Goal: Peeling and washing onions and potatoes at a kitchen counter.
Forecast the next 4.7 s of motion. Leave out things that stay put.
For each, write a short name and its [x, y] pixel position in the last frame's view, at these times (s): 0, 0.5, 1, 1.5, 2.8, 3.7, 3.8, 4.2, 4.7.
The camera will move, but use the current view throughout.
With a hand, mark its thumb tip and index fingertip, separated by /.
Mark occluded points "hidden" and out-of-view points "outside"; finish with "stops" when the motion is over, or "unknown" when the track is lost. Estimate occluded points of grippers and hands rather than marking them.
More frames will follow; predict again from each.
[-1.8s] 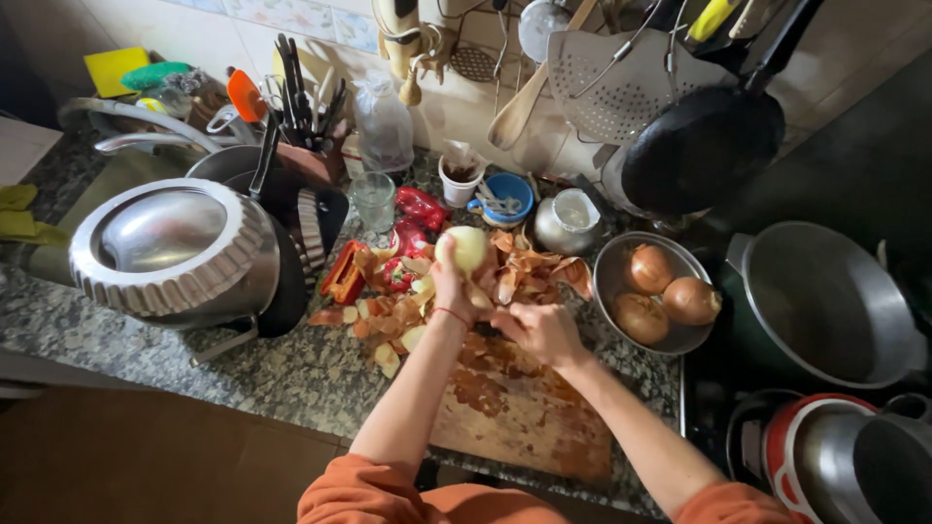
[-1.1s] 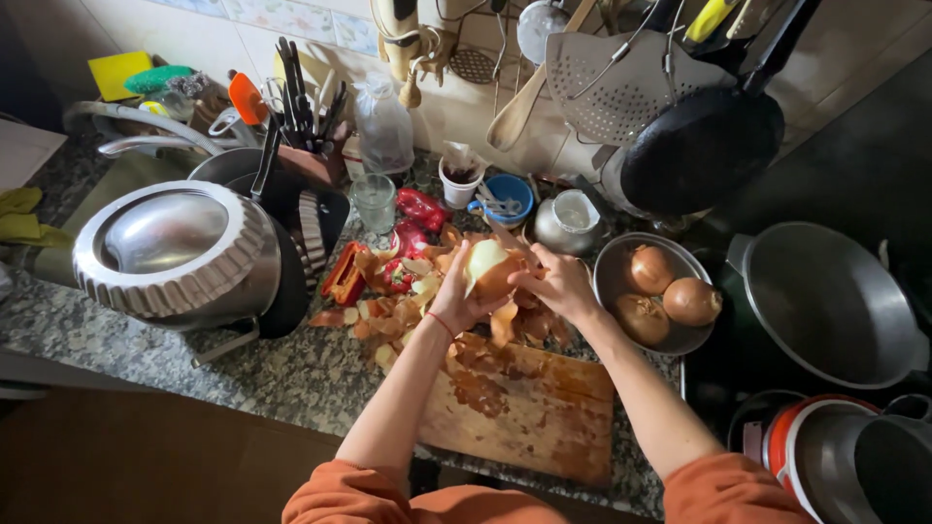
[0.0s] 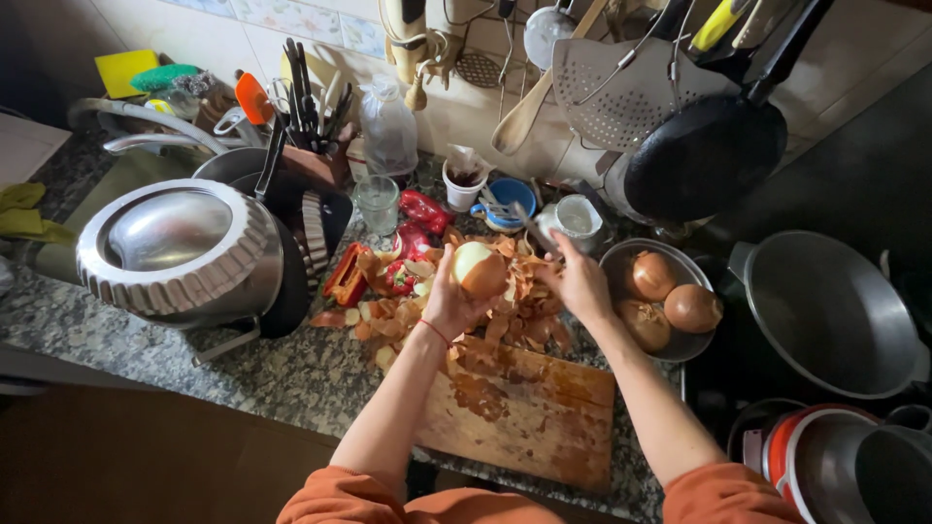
onion: [478, 269] [498, 277] [499, 278] [495, 264] [485, 264] [501, 272] [500, 272] [490, 253] [461, 247]
small kitchen knife: [533, 230] [517, 257] [508, 259] [508, 295] [534, 239] [511, 251] [509, 251] [504, 286] [519, 270]
left hand: [446, 246]/[487, 254] [468, 244]/[509, 262] [481, 244]/[513, 261] [469, 237]/[494, 243] [451, 237]/[493, 252] [482, 240]/[512, 260] [481, 242]/[512, 261] [469, 235]/[490, 236] [428, 228]/[461, 229]
right hand: [540, 262]/[553, 237] [511, 291]/[531, 274] [512, 274]/[513, 261] [508, 301]/[520, 296] [531, 283]/[545, 242] [518, 267]/[515, 260] [521, 265]/[519, 258] [513, 297]/[520, 296] [547, 288]/[553, 281]

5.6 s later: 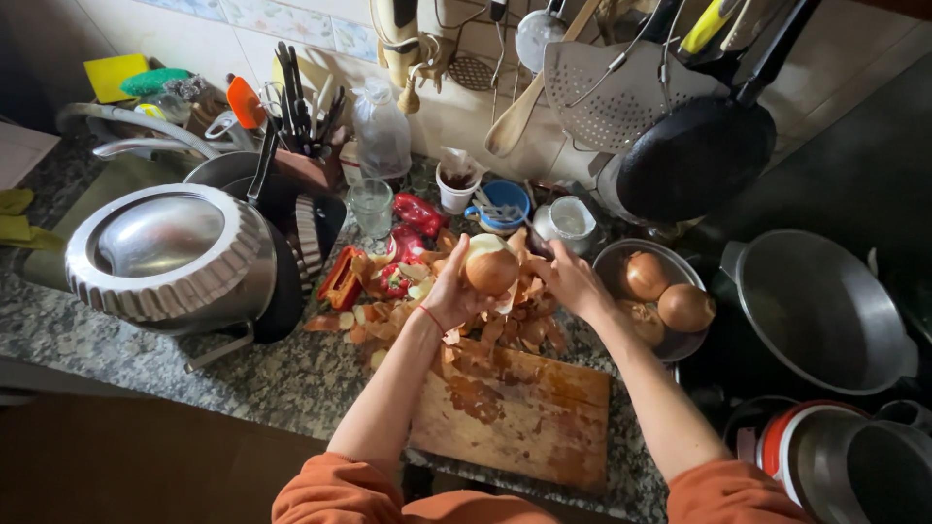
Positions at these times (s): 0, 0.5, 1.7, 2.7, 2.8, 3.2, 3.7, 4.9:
onion: [491, 265] [494, 275] [499, 278] [471, 267] [478, 270] [483, 274] [490, 277] [465, 258]
small kitchen knife: [537, 245] [509, 252] [508, 256] [527, 241] [529, 239] [533, 248] [508, 259] hidden
left hand: [460, 236]/[501, 254] [473, 240]/[509, 261] [483, 248]/[501, 249] [437, 239]/[479, 251] [442, 241]/[489, 255] [450, 239]/[491, 253] [473, 247]/[500, 260] [434, 240]/[474, 246]
right hand: [537, 260]/[545, 244] [508, 290]/[529, 281] [510, 274]/[521, 274] [537, 280]/[552, 259] [527, 277]/[548, 254] [543, 250]/[557, 262] [503, 290]/[532, 292] [536, 280]/[556, 272]

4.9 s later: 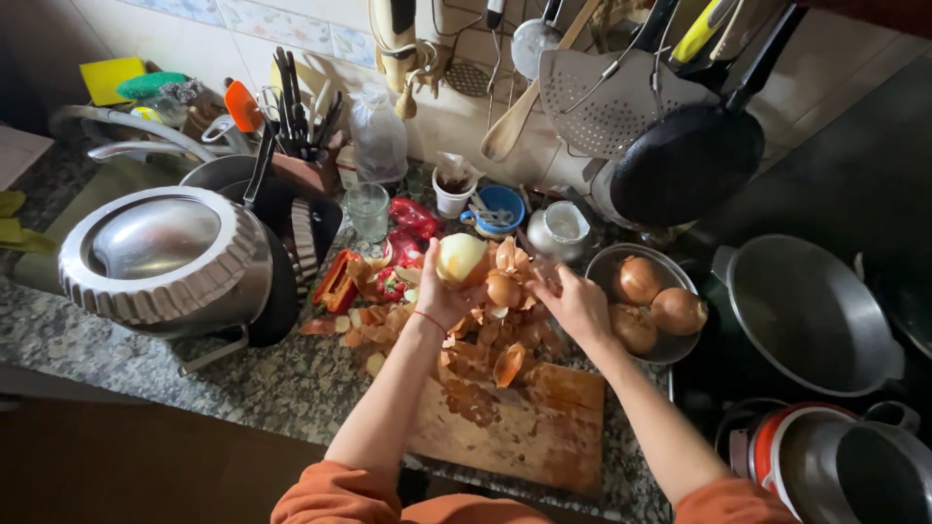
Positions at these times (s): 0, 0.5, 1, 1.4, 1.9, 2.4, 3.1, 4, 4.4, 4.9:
onion: [462, 259] [489, 272] [494, 270] [466, 253] [480, 256] [493, 262] [490, 275] [488, 270] [495, 281] [491, 282]
small kitchen knife: hidden [510, 253] [497, 266] [504, 259] [512, 251] [520, 242] [551, 224] [519, 250] [514, 253] [506, 255]
left hand: [430, 241]/[470, 247] [464, 246]/[498, 261] [469, 245]/[505, 260] [433, 235]/[473, 242] [447, 238]/[491, 248] [478, 255]/[494, 246] [484, 270]/[489, 256] [471, 267]/[496, 252] [504, 322]/[495, 245] [508, 321]/[490, 250]
right hand: [532, 281]/[552, 274] [497, 284]/[526, 289] [503, 280]/[519, 272] [529, 284]/[535, 291] [504, 285]/[525, 267] [499, 280]/[527, 267] [546, 247]/[548, 244] [505, 305]/[530, 270] [503, 315]/[526, 272] [503, 309]/[530, 266]

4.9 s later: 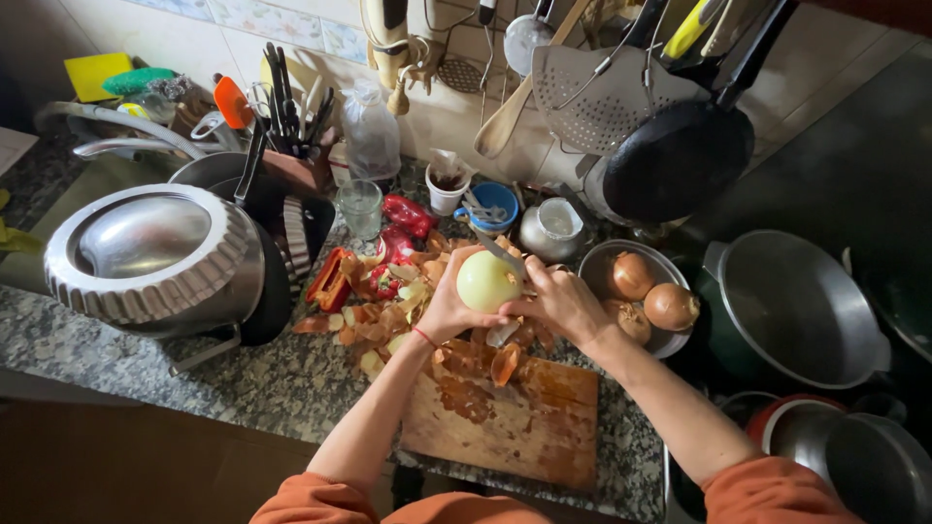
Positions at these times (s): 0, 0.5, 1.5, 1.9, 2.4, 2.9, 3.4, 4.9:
onion: [488, 282] [479, 275] [489, 266] [491, 272] [476, 276] [471, 299] [451, 348] [513, 421]
small kitchen knife: [502, 255] [495, 261] [499, 256] [501, 259] [539, 291] [524, 245] [533, 401] [547, 427]
left hand: [504, 321]/[487, 250] [506, 307]/[468, 242] [504, 296]/[472, 229] [508, 301]/[477, 240] [489, 297]/[471, 244] [486, 332]/[461, 265] [467, 379]/[447, 317] [498, 443]/[532, 403]
right hand: [499, 309]/[527, 266] [497, 296]/[511, 257] [502, 295]/[513, 288] [509, 278]/[504, 292] [538, 266]/[559, 310] [546, 267]/[540, 247] [557, 401]/[559, 399] [566, 441]/[567, 425]

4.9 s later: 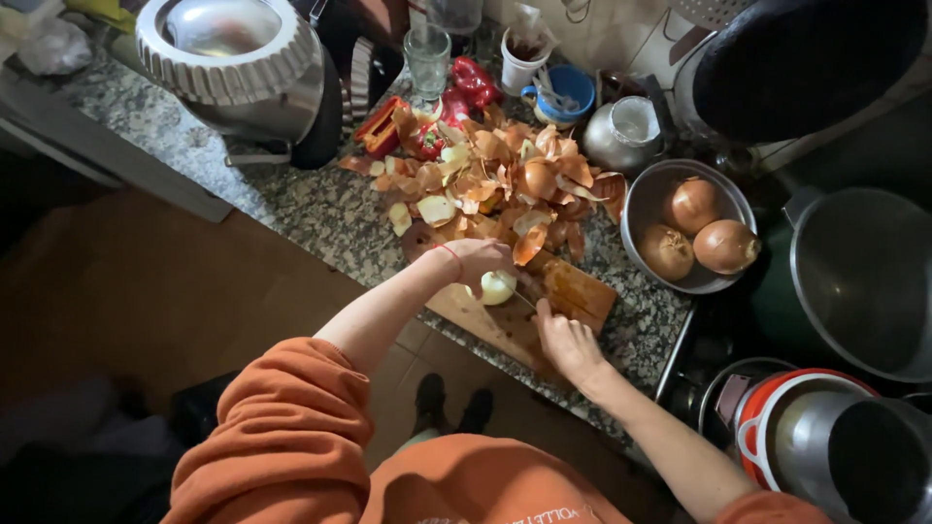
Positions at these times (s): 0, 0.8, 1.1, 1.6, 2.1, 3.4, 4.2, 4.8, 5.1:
onion: [497, 287] [497, 290] [497, 292] [497, 292] [493, 286] [491, 300] [472, 294] [485, 189] [494, 154]
small kitchen knife: [524, 300] [526, 283] [527, 283] [518, 289] [513, 288] [547, 345] [518, 271] [512, 195] [522, 147]
left hand: [475, 299]/[521, 278] [478, 303]/[520, 280] [478, 303]/[521, 283] [476, 305]/[521, 283] [472, 299]/[528, 277] [482, 336]/[512, 258] [487, 325]/[465, 276] [445, 170]/[488, 163] [455, 137]/[500, 131]
right hand: [536, 318]/[545, 306] [539, 316]/[541, 305] [536, 317]/[536, 301] [523, 309]/[525, 301] [536, 310]/[536, 291] [569, 373]/[578, 363] [510, 277]/[517, 260] [487, 234]/[525, 216] [477, 194]/[539, 177]

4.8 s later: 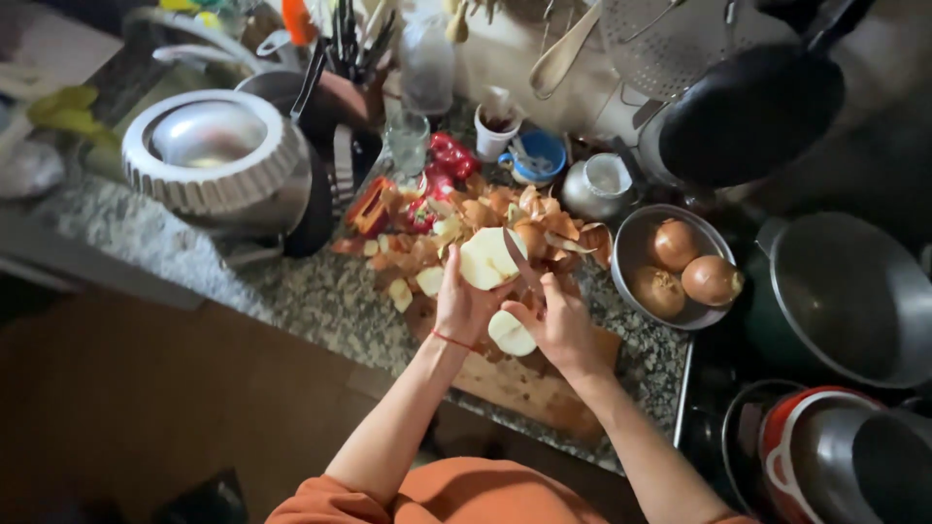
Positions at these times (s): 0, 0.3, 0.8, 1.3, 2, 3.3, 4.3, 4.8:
onion: [491, 258] [495, 225] [505, 194] [502, 183] [476, 170] [485, 193] stops
small kitchen knife: [521, 262] [523, 216] [521, 186] [510, 181] [531, 154] [491, 164] [483, 173] [488, 174]
left hand: [450, 246]/[488, 232] [456, 215]/[496, 202] [467, 184]/[498, 167] [468, 171]/[492, 159] [443, 161]/[472, 148] [453, 171]/[487, 178] [482, 188]/[483, 175] [498, 218]/[489, 175]
right hand: [505, 304]/[536, 279] [489, 267]/[541, 240] [507, 232]/[548, 216] [497, 215]/[523, 215] [522, 184]/[537, 190] [473, 221]/[524, 163] [497, 187]/[505, 217] [498, 188]/[514, 211]

